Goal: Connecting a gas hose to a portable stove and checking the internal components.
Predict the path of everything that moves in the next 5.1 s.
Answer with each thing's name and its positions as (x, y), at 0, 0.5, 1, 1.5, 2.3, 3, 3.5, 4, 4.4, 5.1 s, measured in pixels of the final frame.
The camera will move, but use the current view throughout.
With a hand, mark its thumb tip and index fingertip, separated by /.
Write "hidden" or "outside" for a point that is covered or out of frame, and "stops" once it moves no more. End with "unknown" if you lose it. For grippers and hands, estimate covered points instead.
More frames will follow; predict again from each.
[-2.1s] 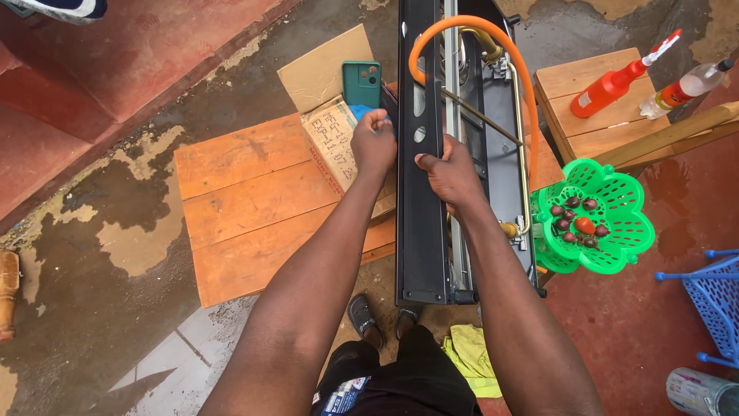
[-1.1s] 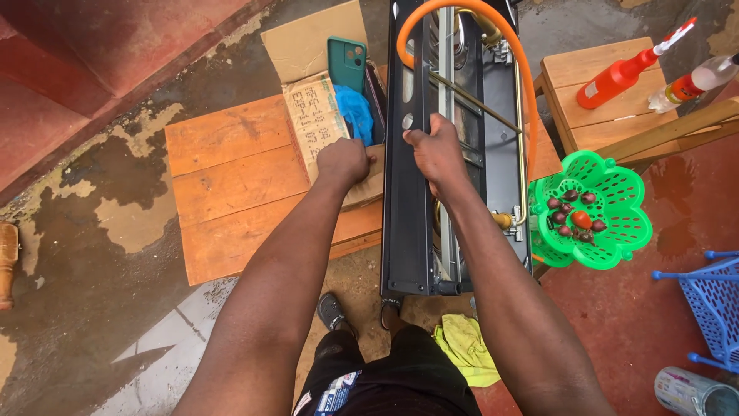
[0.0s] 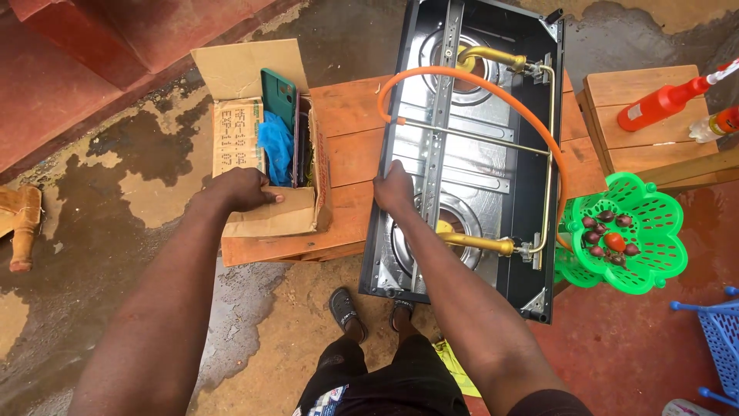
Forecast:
black two-burner gas stove: (464, 156) (459, 167) (457, 156) (451, 162) (451, 162) (451, 162) (451, 162) (451, 162) (451, 162) (456, 139)
orange gas hose: (508, 98) (508, 98) (508, 98) (508, 98) (508, 98) (488, 105) (511, 87) (527, 32) outside (492, 49)
left hand: (281, 201)/(259, 198) (302, 192)/(278, 182) (385, 161)/(356, 153) (394, 178)/(377, 174) (413, 176)/(409, 178) (515, 129)/(495, 129) (511, 81)/(514, 86) (491, 26)/(486, 26) (487, 27)/(490, 23) (542, 107)/(520, 115)
right hand: (378, 176)/(390, 172) (369, 191)/(378, 183) (372, 171)/(385, 166) (394, 179)/(395, 177) (420, 180)/(415, 177) (541, 150)/(547, 125) (549, 113)/(544, 115) (522, 64)/(555, 17) (492, 15)/outside (506, 61)/(516, 35)

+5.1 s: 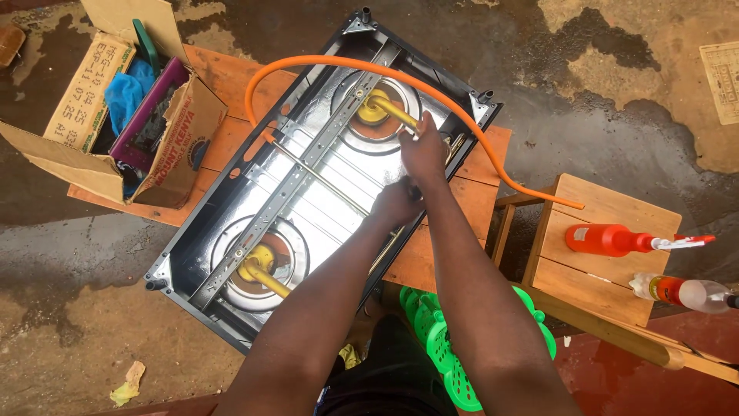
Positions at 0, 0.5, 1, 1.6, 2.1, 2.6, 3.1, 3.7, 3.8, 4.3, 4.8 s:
black two-burner gas stove: (323, 187) (318, 188) (311, 192) (313, 200) (315, 200) (316, 197) (317, 202) (310, 192) stops
left hand: (425, 198)/(410, 193) (414, 232)/(406, 219) (406, 246)/(403, 226) (398, 265)/(397, 244) (428, 218)/(421, 219) (429, 214)/(428, 214) (420, 207)/(406, 210) (308, 171)/(297, 164) (305, 176)/(292, 170) (325, 172)/(317, 154) (478, 144)/(492, 114)
right hand: (401, 134)/(430, 110) (380, 181)/(389, 172) (367, 200)/(377, 192) (406, 199)/(410, 188) (446, 173)/(441, 169) (442, 178)/(435, 171) (440, 175)/(434, 169) (346, 190)/(350, 189) (324, 200)/(331, 202) (333, 202)/(337, 199) (487, 169)/(496, 157)

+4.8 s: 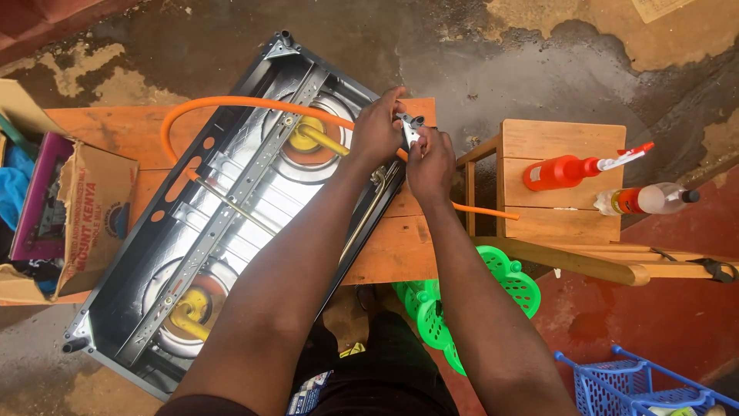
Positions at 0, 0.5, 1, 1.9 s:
left hand: (398, 123)/(402, 88) (401, 138)/(408, 93) (406, 136)/(413, 98) (375, 126)/(372, 102)
right hand: (414, 145)/(420, 131) (417, 127)/(417, 117) (415, 130)/(420, 122) (395, 137)/(403, 116)

